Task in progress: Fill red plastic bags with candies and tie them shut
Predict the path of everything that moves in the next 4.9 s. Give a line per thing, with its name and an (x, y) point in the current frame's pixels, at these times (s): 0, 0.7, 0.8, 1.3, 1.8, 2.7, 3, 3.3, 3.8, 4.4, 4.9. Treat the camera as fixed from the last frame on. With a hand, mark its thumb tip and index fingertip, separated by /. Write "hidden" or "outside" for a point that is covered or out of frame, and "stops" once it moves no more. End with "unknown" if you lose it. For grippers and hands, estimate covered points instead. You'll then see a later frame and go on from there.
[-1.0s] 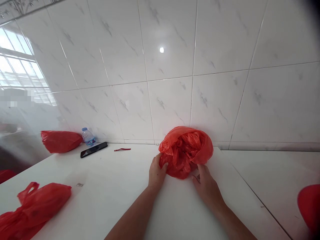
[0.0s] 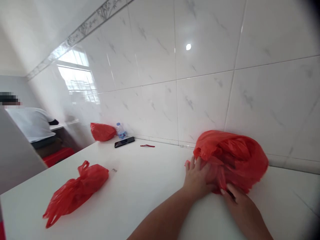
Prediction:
red plastic bag: (216, 175) (217, 173) (216, 173) (205, 166) (228, 204) (242, 205) (252, 209) (238, 198) (225, 200) (227, 197) (225, 195)
left hand: (217, 190)/(212, 162) (214, 173)/(208, 159) (211, 170)/(207, 162) (187, 155)/(192, 160) outside (214, 216)/(225, 203) (202, 191)/(207, 191) (195, 179)/(195, 184) (198, 184)/(196, 185) (197, 187)/(196, 188) (193, 185)/(194, 174)
right hand: (222, 189)/(223, 193) (224, 184)/(233, 173) (224, 183)/(230, 171) (224, 185)/(224, 168) (236, 186)/(227, 175) (273, 202)/(264, 199) (299, 205)/(294, 205) (302, 206)/(298, 208) (249, 210)/(244, 200) (246, 219)/(240, 215) (260, 212)/(258, 213)

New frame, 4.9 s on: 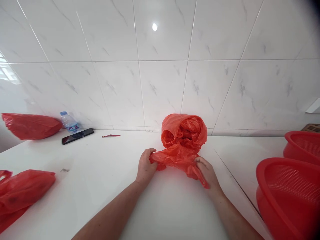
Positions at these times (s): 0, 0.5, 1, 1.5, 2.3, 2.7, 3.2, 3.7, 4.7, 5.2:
red plastic bag: (178, 161) (173, 167) (170, 165) (175, 161) (175, 160) (179, 158) (184, 156) (179, 161) stops
left hand: (155, 161)/(157, 152) (153, 162)/(156, 156) (152, 157)/(148, 149) (155, 155)/(154, 155) (155, 153)/(152, 156) (159, 156)/(156, 161) (164, 165)/(159, 169) (159, 157)/(158, 165) (154, 152)/(158, 155) (155, 153)/(160, 156)
right hand: (196, 165)/(195, 166) (175, 181)/(177, 180) (183, 181)/(183, 181) (192, 173)/(188, 172) (191, 168)/(190, 171) (200, 165)/(198, 169) (208, 157)/(207, 158) (204, 158)/(203, 162) (201, 157)/(196, 156) (202, 157)/(200, 155)

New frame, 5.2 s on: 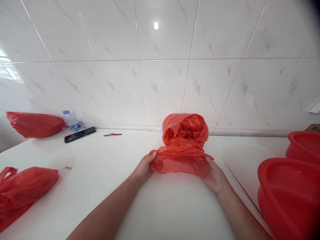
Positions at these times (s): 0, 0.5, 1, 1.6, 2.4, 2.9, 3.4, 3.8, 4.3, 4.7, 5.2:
red plastic bag: (180, 162) (180, 162) (182, 165) (179, 163) (184, 168) (183, 170) (171, 200) (176, 200) (182, 195) (184, 189) (183, 180)
left hand: (156, 152)/(161, 155) (154, 148)/(159, 151) (162, 164)/(168, 164) (158, 152)/(164, 152) (162, 154)/(171, 159) (163, 150)/(167, 152) (188, 197)/(198, 191) (170, 167)/(173, 167) (175, 198)/(184, 200) (172, 203)/(176, 198) (158, 203)/(157, 176)
right hand: (203, 156)/(201, 154) (205, 157)/(203, 155) (208, 155)/(206, 154) (202, 157)/(199, 155) (206, 181)/(209, 168) (187, 186)/(190, 164) (188, 214)/(179, 214) (194, 210)/(189, 209) (197, 210)/(191, 204) (211, 181)/(202, 179) outside

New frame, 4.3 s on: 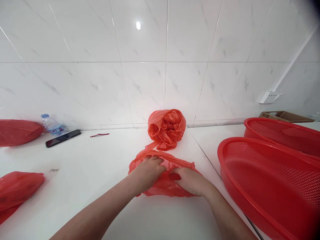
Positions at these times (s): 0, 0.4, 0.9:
red plastic bag: (164, 175) (165, 170) (165, 163)
left hand: (157, 176)/(165, 177) (154, 179)/(158, 177) (145, 184)/(143, 164)
right hand: (174, 182)/(171, 180) (184, 159)/(179, 160) (188, 208)/(180, 204)

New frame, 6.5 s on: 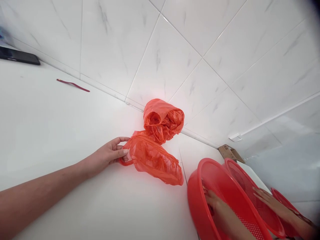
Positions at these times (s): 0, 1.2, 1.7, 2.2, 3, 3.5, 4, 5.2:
red plastic bag: (153, 159) (154, 159) (155, 159) (155, 158) (153, 159) (156, 158) (157, 158) (159, 151)
left hand: (131, 150)/(134, 141) (128, 155)/(131, 155) (129, 155)/(129, 157) (129, 157)/(128, 159) (129, 158)/(131, 158) (129, 157)/(131, 158) (130, 157)/(131, 158) (128, 153)/(134, 147)
right hand: (208, 206)/(204, 205) (188, 169)/(185, 172) unknown

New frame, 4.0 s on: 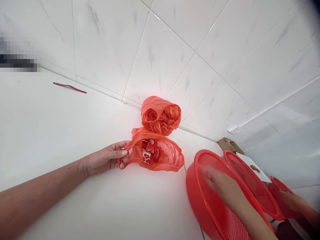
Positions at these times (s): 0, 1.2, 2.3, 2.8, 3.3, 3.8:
red plastic bag: (155, 151) (157, 145) (157, 150) (165, 154) (165, 160) (170, 165)
handful of red wrapped candies: (149, 151) (152, 148) hidden hidden hidden (163, 164)
left hand: (129, 152)/(130, 153) (127, 148)/(132, 143) (150, 96)/(149, 67) unknown

